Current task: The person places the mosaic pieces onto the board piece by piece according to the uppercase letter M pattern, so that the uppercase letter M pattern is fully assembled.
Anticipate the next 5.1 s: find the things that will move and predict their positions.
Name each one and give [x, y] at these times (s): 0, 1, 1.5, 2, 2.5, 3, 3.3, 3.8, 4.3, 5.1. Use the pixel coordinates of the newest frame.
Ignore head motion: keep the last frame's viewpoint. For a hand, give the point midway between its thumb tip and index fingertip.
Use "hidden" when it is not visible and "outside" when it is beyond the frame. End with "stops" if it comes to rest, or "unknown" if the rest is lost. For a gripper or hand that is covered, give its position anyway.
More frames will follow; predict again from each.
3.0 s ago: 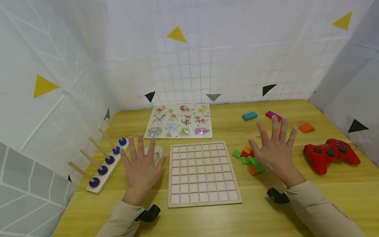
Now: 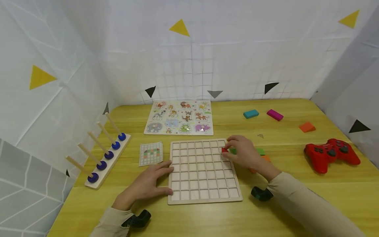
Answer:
red quarter-circle mosaic piece: [224, 151] [184, 159] stops
green square mosaic piece: [234, 151] [234, 151] [234, 151] [235, 152] [236, 152] [226, 149] [201, 157] [194, 158] stops
right hand: [228, 153] [189, 159] [188, 161] [216, 147] [242, 153] [232, 150] [208, 157] [201, 159] [200, 158] [250, 145]

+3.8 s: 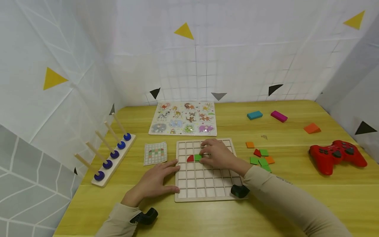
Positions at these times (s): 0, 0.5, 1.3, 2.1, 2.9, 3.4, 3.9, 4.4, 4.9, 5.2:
orange square mosaic piece: [250, 145] [250, 145] [250, 145] [233, 148] [207, 157] stops
right hand: [204, 159] [204, 159] [254, 146] [239, 149] [214, 158] [213, 158] [214, 158] [241, 148] [259, 152] [264, 152]

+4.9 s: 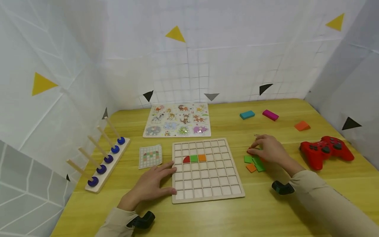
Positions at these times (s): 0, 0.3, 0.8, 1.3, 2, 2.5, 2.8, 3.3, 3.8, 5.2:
green square mosaic piece: hidden hidden [263, 148] [261, 146] [231, 149] [218, 154] [215, 156] [211, 158] stops
right hand: [253, 151] [258, 151] [268, 149] [265, 148] [237, 150] [225, 154] [221, 158] [217, 158] [216, 156] [253, 149]

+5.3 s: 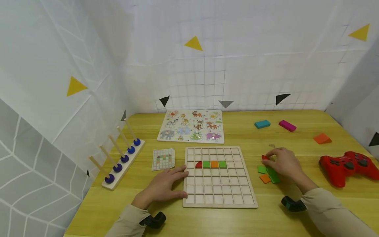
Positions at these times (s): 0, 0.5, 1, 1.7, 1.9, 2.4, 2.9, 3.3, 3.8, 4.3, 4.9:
red quarter-circle mosaic piece: [265, 157] [257, 161] [258, 160] [260, 158] [260, 158] [235, 158] [207, 151] [206, 150] [224, 151] [233, 162] [229, 162]
right hand: [268, 159] [263, 161] [259, 162] [263, 160] [264, 161] [252, 161] [218, 153] [209, 154] [228, 152] [236, 159] [235, 163]

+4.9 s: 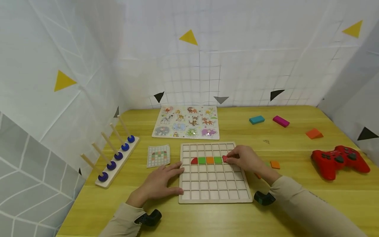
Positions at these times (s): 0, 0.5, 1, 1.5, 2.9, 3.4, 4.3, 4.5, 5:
green square mosaic piece: hidden hidden [265, 165] [265, 165] [264, 158] [264, 158] [241, 155] [217, 160] [197, 167]
right hand: [231, 159] [230, 160] [259, 153] [272, 164] [269, 157] [269, 157] [247, 157] [223, 163] [202, 167]

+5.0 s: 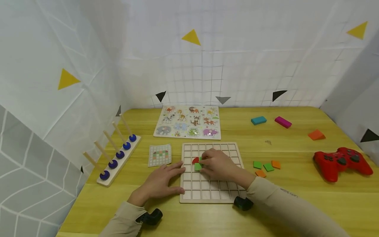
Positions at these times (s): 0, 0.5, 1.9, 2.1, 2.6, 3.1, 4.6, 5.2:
orange square mosaic piece: [276, 164] [276, 164] [276, 164] [276, 164] [278, 164] [263, 154] [196, 177] [195, 176]
right hand: [203, 167] [201, 168] [267, 158] [277, 162] [282, 166] [267, 158] [202, 179] [201, 178]

